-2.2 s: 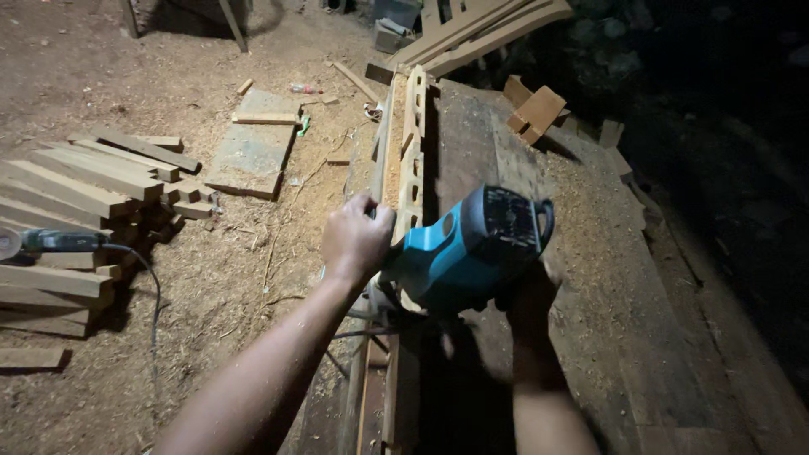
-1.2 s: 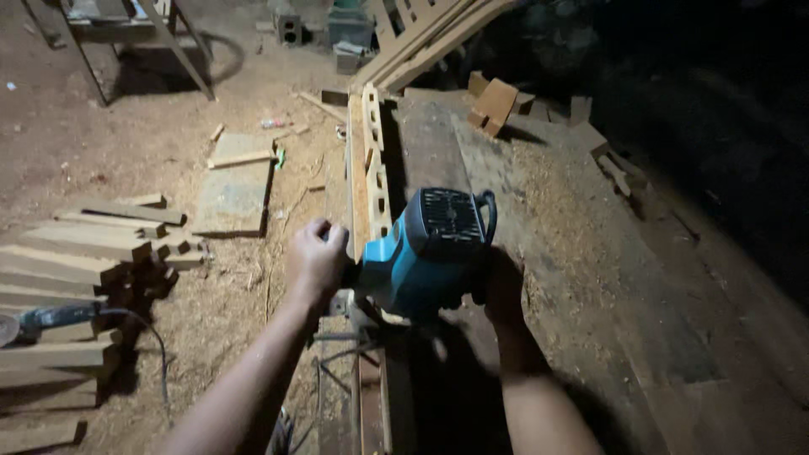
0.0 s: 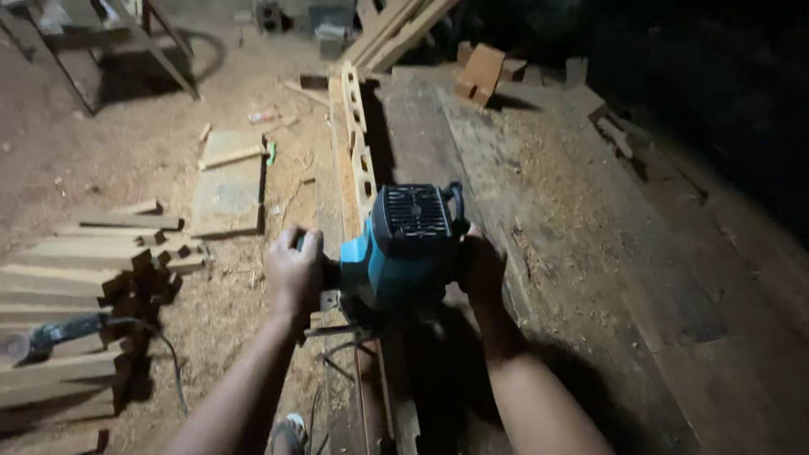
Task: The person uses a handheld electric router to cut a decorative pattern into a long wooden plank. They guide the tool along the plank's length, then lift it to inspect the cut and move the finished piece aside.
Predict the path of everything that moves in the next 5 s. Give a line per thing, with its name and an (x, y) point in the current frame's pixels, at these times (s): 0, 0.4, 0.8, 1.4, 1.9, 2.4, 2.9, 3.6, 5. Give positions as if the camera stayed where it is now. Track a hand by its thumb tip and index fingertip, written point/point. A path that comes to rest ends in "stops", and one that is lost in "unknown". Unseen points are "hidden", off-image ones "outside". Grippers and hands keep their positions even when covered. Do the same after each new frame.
teal and black electric router: (401, 257) (403, 239) (407, 237) (402, 253) (401, 253) (402, 254) (404, 246) (409, 249) (425, 250)
right hand: (457, 242)/(463, 239) (476, 229)/(468, 236) (467, 251)/(472, 249) (475, 226)/(468, 240) (470, 240)/(464, 250) (473, 232)/(468, 245) (484, 237)/(468, 243) (483, 239)/(471, 244) (497, 232)/(482, 226)

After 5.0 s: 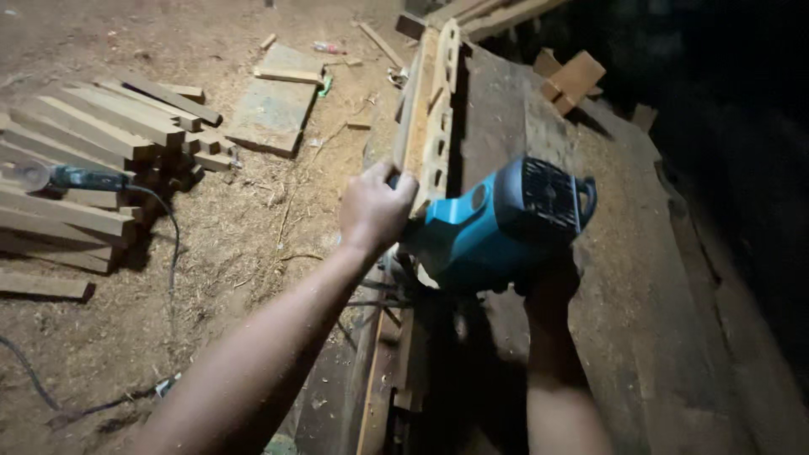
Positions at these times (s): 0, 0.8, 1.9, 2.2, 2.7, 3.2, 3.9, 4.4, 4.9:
teal and black electric router: (487, 233) (509, 219) (481, 224) (476, 222) (481, 225) (485, 222) (478, 227) (477, 220) (481, 235)
left hand: (409, 167)/(403, 172) (419, 164)/(410, 170) (406, 166)/(399, 177) (404, 166)/(396, 174) (414, 178)/(411, 171) (410, 162)/(403, 175) (411, 168)/(401, 180) (409, 166)/(407, 184) (407, 206)/(404, 202)
right hand: (557, 241)/(541, 230) (575, 230)/(554, 212) (550, 236)/(533, 245) (549, 232)/(534, 243) (560, 231)/(538, 245) (572, 231)/(543, 236) (548, 236)/(533, 246) (549, 227)/(538, 228) (558, 249)/(540, 243)

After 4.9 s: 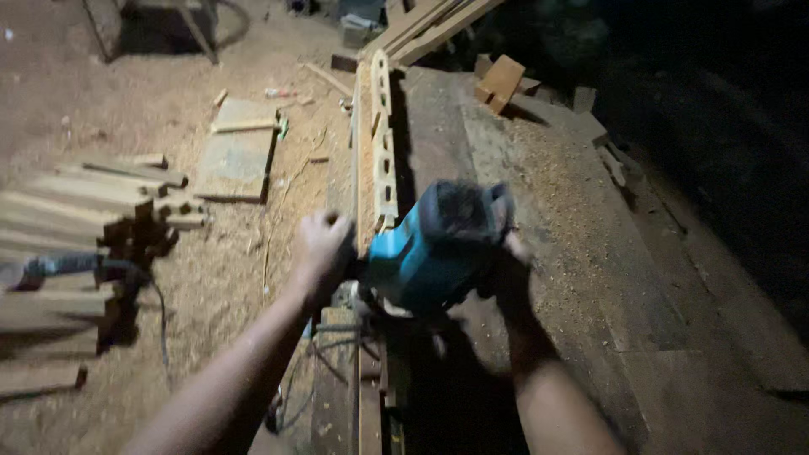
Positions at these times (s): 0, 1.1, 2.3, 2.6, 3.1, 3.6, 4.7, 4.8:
left hand: (351, 243)/(347, 240) (341, 219)/(343, 238) (341, 221)/(342, 235) (346, 224)/(341, 223) (347, 215)/(343, 227) (345, 221)/(337, 240) (350, 218)/(343, 235) (343, 214)/(345, 233)
right hand: (510, 250)/(493, 248) (504, 234)/(484, 237) (526, 235)/(496, 233) (507, 230)/(495, 250) (507, 234)/(493, 250) (496, 245)/(491, 252) (479, 250)/(481, 245) (491, 248)/(485, 239)

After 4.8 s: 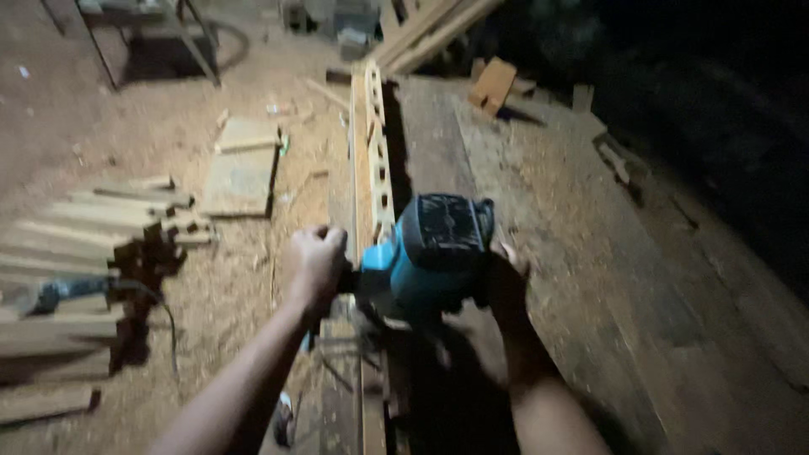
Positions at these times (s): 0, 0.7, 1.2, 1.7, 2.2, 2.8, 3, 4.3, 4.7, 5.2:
teal and black electric router: (423, 262) (422, 275) (414, 276) (414, 275) (417, 276) (422, 273) (419, 279) (424, 277) stops
left hand: (337, 232)/(340, 250) (346, 252)/(337, 253) (353, 265)/(335, 259) (339, 244)/(337, 259) stops
right hand: (491, 257)/(484, 249) (479, 269)/(487, 254) (489, 261)/(480, 263) (524, 263)/(489, 250) (501, 260)/(483, 259) (505, 252)/(482, 255) (519, 252)/(484, 258) (495, 252)/(487, 269) (503, 259)/(499, 273) (497, 256)/(495, 276)

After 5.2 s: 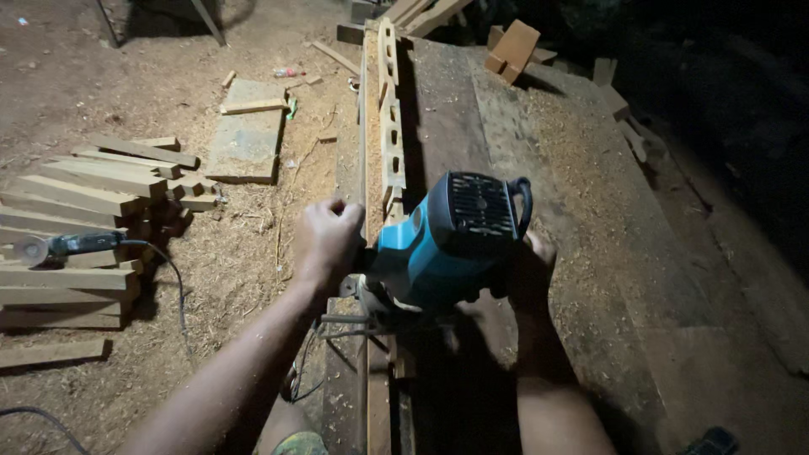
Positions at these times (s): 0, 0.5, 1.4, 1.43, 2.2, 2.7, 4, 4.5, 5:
teal and black electric router: (442, 248) (441, 246) (456, 243) (456, 242) (453, 246) (466, 251) (479, 223) (477, 221) (483, 219)
left hand: (353, 206)/(352, 233) (361, 219)/(356, 223) (365, 203)/(361, 210) (365, 202)/(360, 211) (364, 211)/(358, 218) (375, 215)/(367, 222) (380, 203)/(370, 199) (381, 200)/(373, 196) (386, 198)/(378, 194)
right hand: (514, 230)/(509, 251) (519, 229)/(507, 239) (530, 241)/(516, 245) (532, 240)/(516, 246) (528, 245)/(513, 246) (536, 252)/(519, 248) (527, 216)/(505, 214) (525, 217)/(501, 212) (522, 213)/(496, 207)

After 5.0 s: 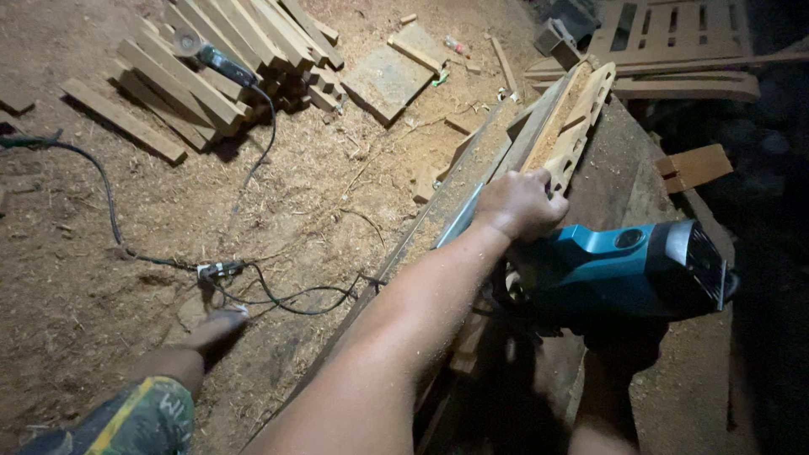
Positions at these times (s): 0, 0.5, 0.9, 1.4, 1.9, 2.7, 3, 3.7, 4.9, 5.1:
teal and black electric router: (609, 276) (584, 283) (581, 269) (577, 261) (581, 260) (569, 268) (558, 281) (570, 270) (554, 276) (555, 278)
left hand: (558, 200)/(543, 193) (551, 196)/(530, 190) (549, 183)/(533, 190) (543, 181)/(522, 190) (542, 181)/(522, 193) (533, 195)/(521, 212) (527, 199)/(519, 200) (508, 215)/(498, 215) (518, 203)/(509, 207) (517, 209)/(508, 213)
right hand: (633, 296)/(610, 275) (653, 313)/(629, 286) (638, 309)/(608, 293) (634, 296)/(612, 300) (644, 299)/(613, 306) (652, 285)/(628, 288) (657, 280)/(633, 286) (647, 287)/(626, 294) (652, 283)/(633, 291) (643, 290)/(623, 297)

